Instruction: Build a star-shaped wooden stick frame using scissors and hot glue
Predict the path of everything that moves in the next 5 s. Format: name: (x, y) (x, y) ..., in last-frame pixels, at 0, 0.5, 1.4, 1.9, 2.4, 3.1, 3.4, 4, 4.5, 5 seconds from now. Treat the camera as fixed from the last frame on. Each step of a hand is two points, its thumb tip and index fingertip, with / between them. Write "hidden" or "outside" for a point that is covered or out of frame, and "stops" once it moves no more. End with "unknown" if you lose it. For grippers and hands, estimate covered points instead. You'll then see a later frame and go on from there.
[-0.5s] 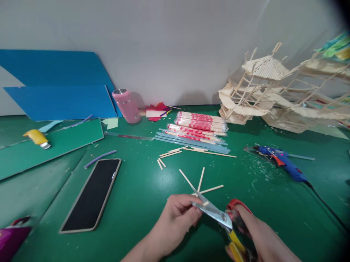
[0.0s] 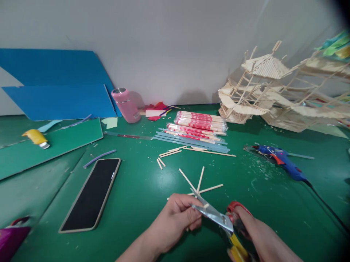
wooden stick: (199, 213) (202, 210) (198, 212) (200, 210) (201, 209) (201, 208) (199, 207) (201, 206) (201, 207) (199, 205)
left hand: (204, 211)/(210, 218) (204, 213)/(211, 221) (204, 208)/(207, 210) (203, 208)/(208, 212) (202, 208)/(207, 218) (203, 208)/(208, 216) (202, 207)/(208, 211) (202, 204)/(207, 215) (200, 206)/(205, 215) (201, 202)/(204, 209)
right hand: (240, 252)/(230, 221) (237, 251)/(225, 214) (235, 247)/(226, 216) (232, 234)/(226, 219) unknown

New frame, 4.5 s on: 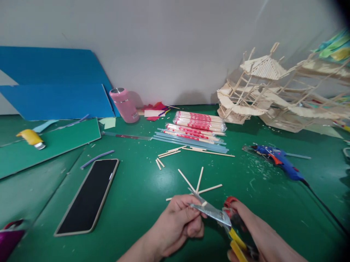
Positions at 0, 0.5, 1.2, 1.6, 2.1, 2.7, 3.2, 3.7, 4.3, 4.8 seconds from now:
red and yellow handled scissors: (226, 223) (226, 222) (226, 220) (228, 224) (226, 220) (225, 220) (224, 218) (223, 216) (223, 218) (224, 219)
wooden stick: (200, 208) (199, 206) (198, 206) (201, 209) (199, 207) (194, 212) (195, 205) (196, 203) stops
left hand: (200, 207)/(205, 216) (200, 203)/(203, 210) (201, 202)/(205, 207) (201, 209)/(207, 219) (202, 205)/(207, 211) (200, 200)/(203, 206) (197, 201)/(200, 211) (197, 201)/(202, 206) (199, 200)/(203, 207) (198, 200)/(204, 212)

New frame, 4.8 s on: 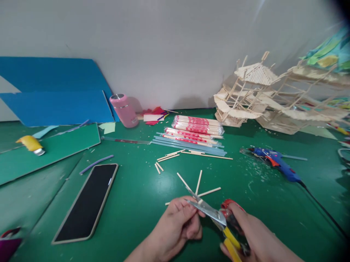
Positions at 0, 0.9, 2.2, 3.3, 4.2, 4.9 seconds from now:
red and yellow handled scissors: (223, 223) (259, 189) stops
wooden stick: (196, 206) (196, 203) (211, 224) hidden (179, 200) (179, 200)
tiny wooden stick piece: hidden hidden hidden (209, 200) (204, 209) (191, 194)
left hand: (197, 204)/(202, 216) (201, 202)/(204, 212) (209, 237)/(213, 234) (193, 195)/(196, 195) (206, 209)/(203, 218) (192, 193)/(191, 200)
right hand: (230, 244)/(225, 220) (263, 200)/(267, 185) (242, 202)/(246, 230) (208, 203)/(209, 204) (206, 218)/(200, 210) (262, 193)/(259, 182)

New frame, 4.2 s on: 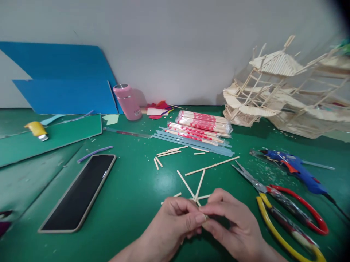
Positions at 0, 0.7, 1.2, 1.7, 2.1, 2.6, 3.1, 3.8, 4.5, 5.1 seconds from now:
red and yellow handled scissors: (271, 198) (270, 197) (273, 199) (254, 212) (228, 229) (226, 229) (227, 229) (278, 204) stops
tiny wooden stick piece: (203, 214) (190, 195) (178, 185) (192, 203) (191, 208) (194, 212) (193, 218) (200, 212) (197, 200) (197, 200)
left hand: (206, 214)/(202, 224) (191, 193)/(189, 201) (179, 184)/(179, 189) (195, 202)/(192, 207) (196, 209)/(193, 210) (197, 214)/(196, 217) (200, 215)/(197, 221) (199, 212)/(202, 220) (195, 202)/(200, 207) (192, 206)/(194, 213)
right hand: (205, 225)/(199, 215) (276, 203)/(273, 189) (291, 208)/(288, 206) unknown

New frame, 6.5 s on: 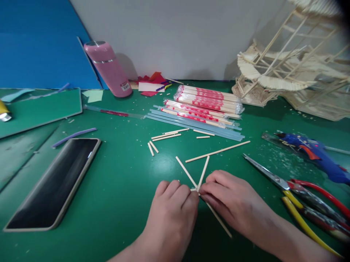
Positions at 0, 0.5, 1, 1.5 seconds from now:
right hand: (205, 195)/(200, 199) (205, 194)/(199, 197) (210, 193)/(207, 203) (226, 186)/(217, 185)

